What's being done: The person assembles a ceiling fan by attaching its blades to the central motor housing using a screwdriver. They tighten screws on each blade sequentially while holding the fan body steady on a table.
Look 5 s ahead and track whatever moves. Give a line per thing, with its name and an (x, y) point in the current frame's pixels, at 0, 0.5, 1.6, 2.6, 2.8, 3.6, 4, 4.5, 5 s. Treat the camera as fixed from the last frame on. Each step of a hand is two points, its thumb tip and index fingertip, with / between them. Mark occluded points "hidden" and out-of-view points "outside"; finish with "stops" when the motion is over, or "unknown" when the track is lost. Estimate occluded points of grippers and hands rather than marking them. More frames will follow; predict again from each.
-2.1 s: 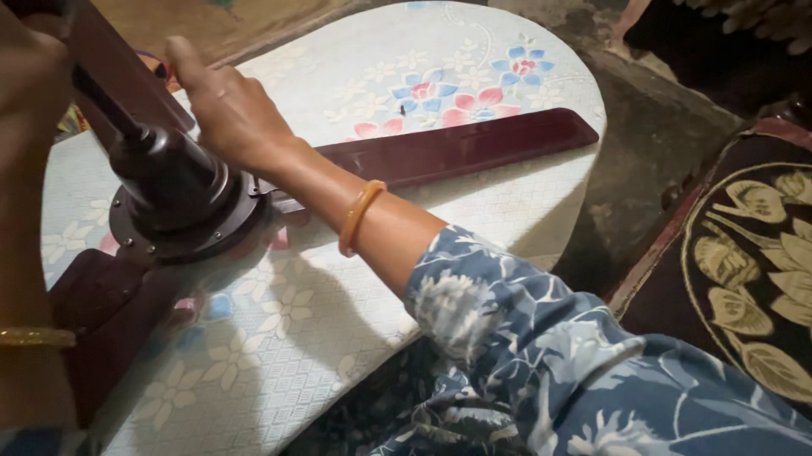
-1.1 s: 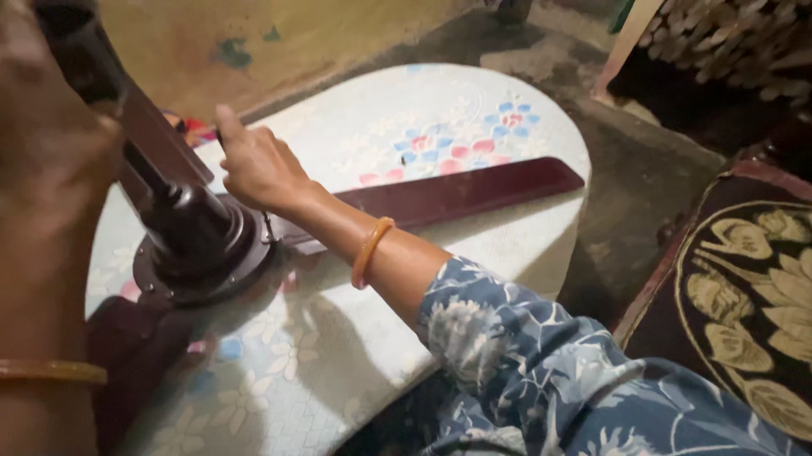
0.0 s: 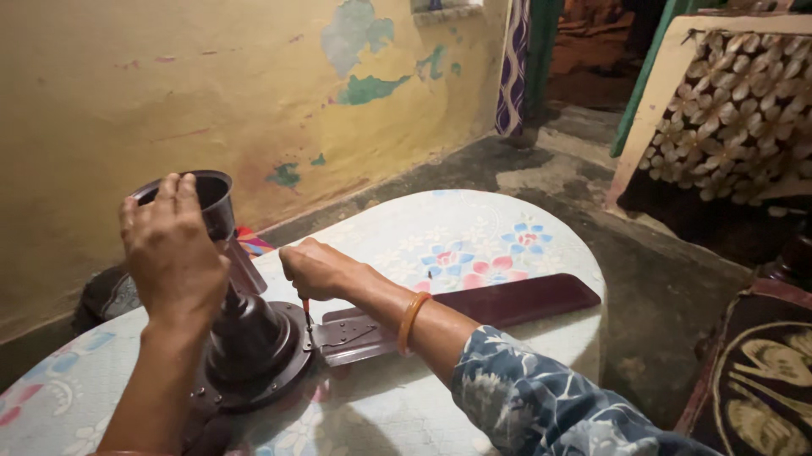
left hand: (217, 239)/(186, 174) (207, 240)/(184, 177) (212, 239)/(188, 175) (222, 233)/(194, 178) (224, 235)/(198, 180) (213, 234)/(189, 176) (194, 234)/(174, 177) stops
right hand: (298, 280)/(295, 273) (307, 277)/(299, 263) (311, 275)/(299, 272) (301, 279)/(303, 277) (312, 280)/(308, 280) (303, 280)/(307, 280) (298, 285)/(286, 280) (296, 290)/(290, 289) (290, 283)/(291, 277)

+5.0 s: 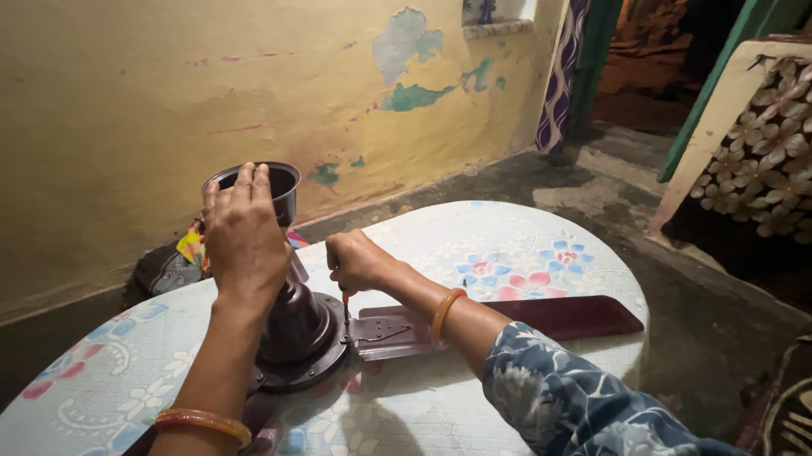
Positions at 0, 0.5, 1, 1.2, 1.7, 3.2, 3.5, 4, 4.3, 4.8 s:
right hand: (337, 275)/(338, 270) (350, 274)/(358, 271) (353, 277)/(340, 273) (348, 281)/(343, 276) (347, 266)/(352, 262) (357, 278)/(352, 281) (360, 279)/(357, 283) (360, 276)/(353, 278) stops

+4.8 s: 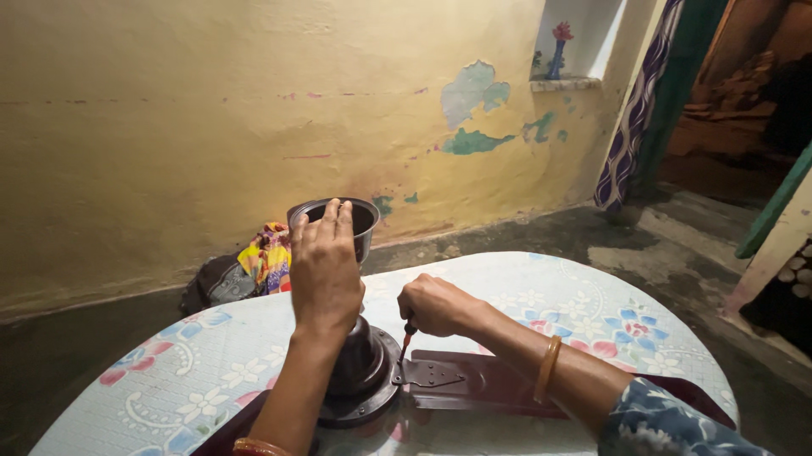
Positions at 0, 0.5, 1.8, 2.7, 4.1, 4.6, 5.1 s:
dark maroon ceiling fan: (357, 365) (354, 364) (356, 364) (358, 361) (354, 370) (352, 364) (356, 345)
black and orange screwdriver: (410, 332) (405, 333) (408, 334) (404, 337) (433, 359) (426, 416) outside
left hand: (338, 257)/(343, 201) (344, 256)/(347, 203) (346, 251)/(349, 199) (345, 251)/(351, 198) (349, 261)/(337, 201) (445, 349)/(442, 315) (413, 378)/(413, 356)
right hand: (415, 316)/(409, 318) (413, 319)/(408, 316) (413, 334)/(422, 319) (403, 313)/(407, 320) (438, 368)/(431, 364) (480, 430)/(472, 426) (521, 324)/(519, 312)

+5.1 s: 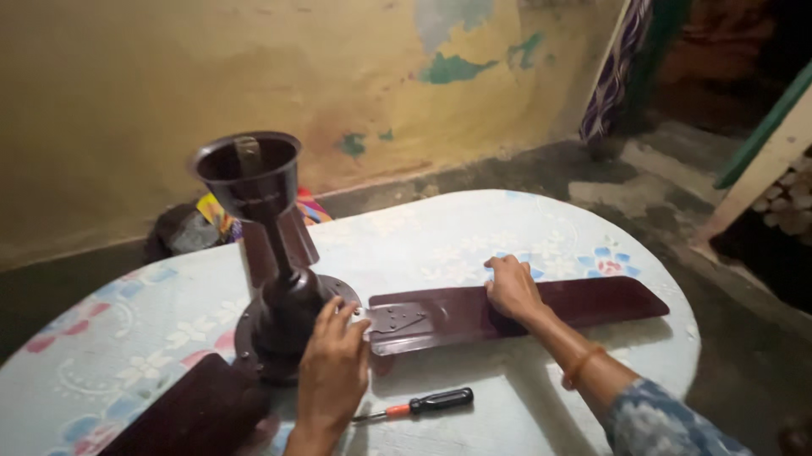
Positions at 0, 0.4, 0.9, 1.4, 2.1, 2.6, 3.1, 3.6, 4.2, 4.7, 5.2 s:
dark maroon ceiling fan: (292, 319) (303, 324) (300, 339) (302, 326) (311, 313) (323, 313) (318, 316) (303, 319) (302, 322) (294, 318) (290, 316)
left hand: (364, 347)/(364, 325) (358, 360)/(362, 346) (345, 339)/(336, 321) (307, 277)/(288, 270) (309, 265)/(314, 271) (316, 264)/(324, 272) (314, 267)/(299, 257) (322, 324)/(268, 290) (323, 331)/(270, 293) (322, 345)/(266, 294) (317, 356)/(260, 297)
right hand: (488, 282)/(488, 270) (508, 290)/(504, 295) (485, 306)/(479, 296) (418, 306)/(408, 299) (437, 298)/(424, 280) (443, 297)/(433, 280) (400, 343)/(393, 327) (411, 354)/(409, 352) (395, 360)/(392, 351) (360, 337)/(359, 327) (352, 344)/(352, 336)

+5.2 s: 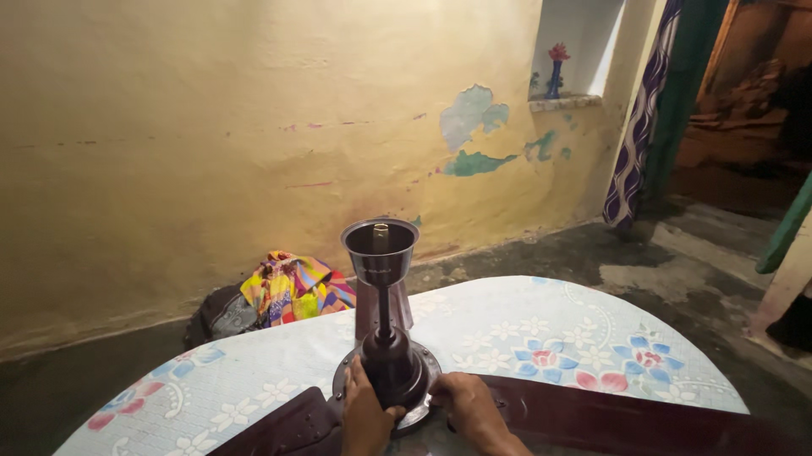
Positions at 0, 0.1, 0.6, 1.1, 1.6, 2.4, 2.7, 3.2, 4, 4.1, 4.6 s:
left hand: (402, 411)/(351, 353) (402, 408)/(352, 352) (412, 400)/(362, 346) (415, 406)/(369, 350) (415, 406)/(367, 349) (413, 406)/(364, 349) (410, 407)/(364, 351) (401, 414)/(368, 378) (409, 410)/(419, 415) (409, 409)/(419, 412) (419, 406)/(428, 414)
right hand: (435, 399)/(434, 391) (435, 397)/(434, 390) (442, 390)/(450, 385) (447, 391)/(442, 391) (441, 393)/(451, 393) (447, 389)/(443, 394) (447, 392)/(434, 390) (441, 399)/(447, 394) (470, 374)/(478, 371) stops

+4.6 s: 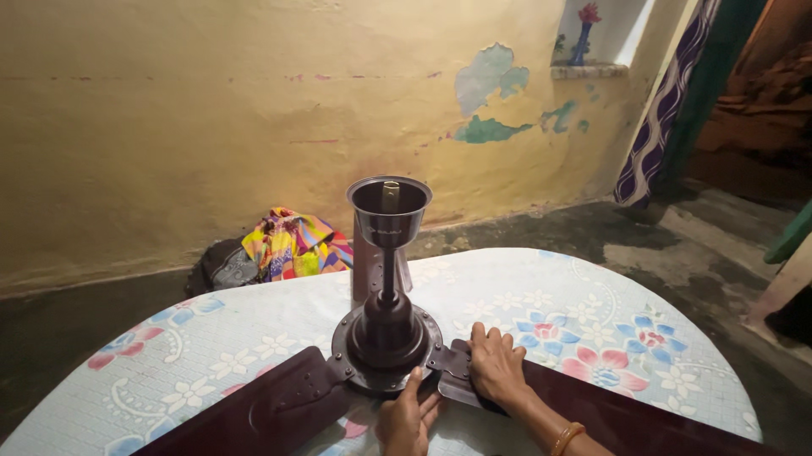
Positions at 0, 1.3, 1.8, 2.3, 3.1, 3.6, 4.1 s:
right hand: (469, 344)/(476, 338) (434, 357)/(435, 355) (442, 359)/(442, 359) stops

